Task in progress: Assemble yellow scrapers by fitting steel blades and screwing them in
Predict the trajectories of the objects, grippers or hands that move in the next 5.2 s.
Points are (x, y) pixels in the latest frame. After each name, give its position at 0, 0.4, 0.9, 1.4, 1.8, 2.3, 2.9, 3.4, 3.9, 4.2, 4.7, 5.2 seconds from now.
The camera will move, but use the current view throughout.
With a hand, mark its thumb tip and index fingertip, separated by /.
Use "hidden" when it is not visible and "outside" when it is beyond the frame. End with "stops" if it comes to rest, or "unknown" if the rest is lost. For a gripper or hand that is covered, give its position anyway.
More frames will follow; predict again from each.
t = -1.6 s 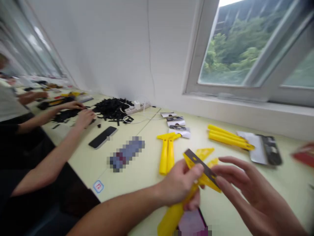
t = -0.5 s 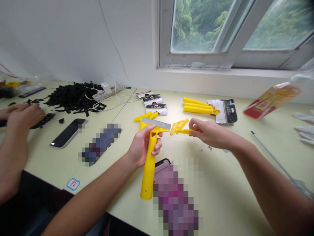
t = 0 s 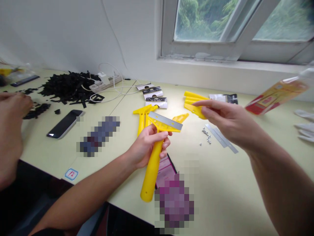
yellow scraper with steel blade: (157, 148) (160, 154) (161, 157) (158, 154) (160, 152) (160, 150) (150, 144) (153, 150) (161, 162) (159, 166) stops
yellow plastic clamp plate: (196, 110) (168, 129) (164, 134) (165, 133) (175, 138) (181, 136) (163, 122) (160, 133) (175, 152) (167, 156) (168, 158) (170, 154)
left hand: (171, 133)/(168, 130) (176, 138)/(173, 133) (181, 143)/(175, 136) (171, 130)/(171, 136) (175, 135)/(172, 140) (173, 134)/(170, 142) (164, 121)/(162, 130) (167, 126)/(166, 135) (183, 144)/(179, 155) (184, 146)/(179, 159) (187, 152)/(179, 159) (186, 150)/(178, 156)
right hand: (201, 107)/(192, 106) (180, 126)/(176, 125) (175, 128)/(170, 127) (172, 130)/(169, 124) (175, 131)/(169, 124) (178, 130)/(173, 119) (205, 141)/(201, 141) (204, 146)/(201, 146) (199, 143)/(201, 139) (182, 142)/(181, 144) (178, 144)/(179, 136) (178, 141)/(177, 141)

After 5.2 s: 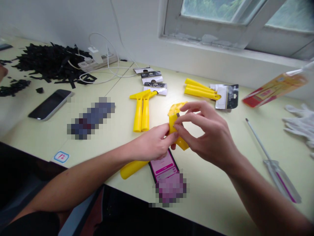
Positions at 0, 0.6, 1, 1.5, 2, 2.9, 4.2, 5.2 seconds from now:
yellow scraper with steel blade: (158, 148) (160, 143) (172, 126) (168, 122) (165, 120) (166, 122) (170, 137) (168, 144)
yellow plastic clamp plate: (178, 132) (179, 129) (188, 122) (179, 120) (175, 117) (175, 121) (173, 115) (177, 122)
left hand: (186, 135)/(177, 141) (182, 127)/(174, 140) (175, 133)/(184, 103) (165, 126)/(178, 110) (164, 125)/(172, 108) (165, 129)/(176, 111) (176, 129)/(173, 142) (174, 130)/(168, 147)
right hand: (179, 125)/(178, 125) (180, 127)/(178, 111) (189, 120)/(191, 102) (205, 108)/(201, 98) (208, 122)/(203, 121) (208, 117)/(207, 117) (203, 123)/(212, 125) (199, 123)/(206, 111)

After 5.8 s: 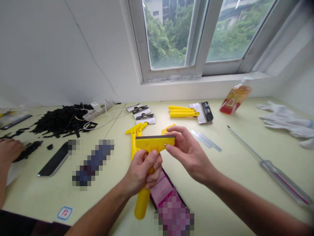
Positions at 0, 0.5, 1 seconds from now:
yellow scraper with steel blade: (150, 167) (145, 163) (142, 159)
yellow plastic clamp plate: (155, 144) (148, 139) (146, 136)
small metal screw: (165, 145) (159, 140) (154, 137)
left hand: (156, 151)/(156, 168) (155, 144)/(152, 157) (152, 139)/(149, 150)
right hand: (170, 146)/(168, 133) (302, 189)/(304, 184) unknown

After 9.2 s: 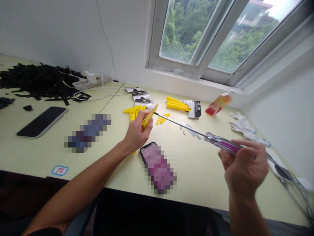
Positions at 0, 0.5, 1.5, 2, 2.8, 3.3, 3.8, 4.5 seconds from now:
yellow scraper with steel blade: (144, 125) (137, 123) (141, 126) (139, 123) (140, 126) (140, 128) (144, 129) (146, 130)
yellow plastic clamp plate: (150, 116) (143, 110) (145, 110) (143, 110) (146, 110) hidden hidden hidden
screwdriver with clear purple handle: (207, 137) (204, 138) (199, 140) (215, 147) (232, 154) (230, 151) stops
small metal screw: (155, 113) (149, 110) (153, 110) (150, 110) hidden hidden hidden hidden
left hand: (151, 120)/(150, 115) (150, 115)/(146, 122) (153, 115)/(146, 126) (150, 116)/(145, 124) (147, 112)/(147, 112) (148, 118)/(142, 117) (150, 120)/(144, 118) (152, 121)/(145, 119)

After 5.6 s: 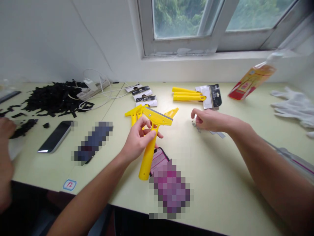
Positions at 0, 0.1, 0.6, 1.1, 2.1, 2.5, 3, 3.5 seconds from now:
yellow scraper with steel blade: (152, 139) (153, 141) (156, 150) (154, 142) (157, 126) (150, 121) (145, 121) (150, 136)
yellow plastic clamp plate: hidden hidden hidden hidden (164, 119) (158, 115) (151, 112) hidden
left hand: (158, 131)/(150, 128) (160, 132)/(151, 130) (166, 137)/(158, 133) (163, 132)/(156, 125) (154, 137)/(170, 127) (150, 132)/(162, 123) (147, 125)/(153, 116) (155, 127)/(152, 117)
right hand: (200, 122)/(193, 119) (196, 123)/(191, 119) (174, 129)/(175, 130) (174, 126)/(175, 127) (169, 128)/(171, 117) (190, 114)/(187, 114) (197, 119)/(194, 120) (186, 119)/(188, 115)

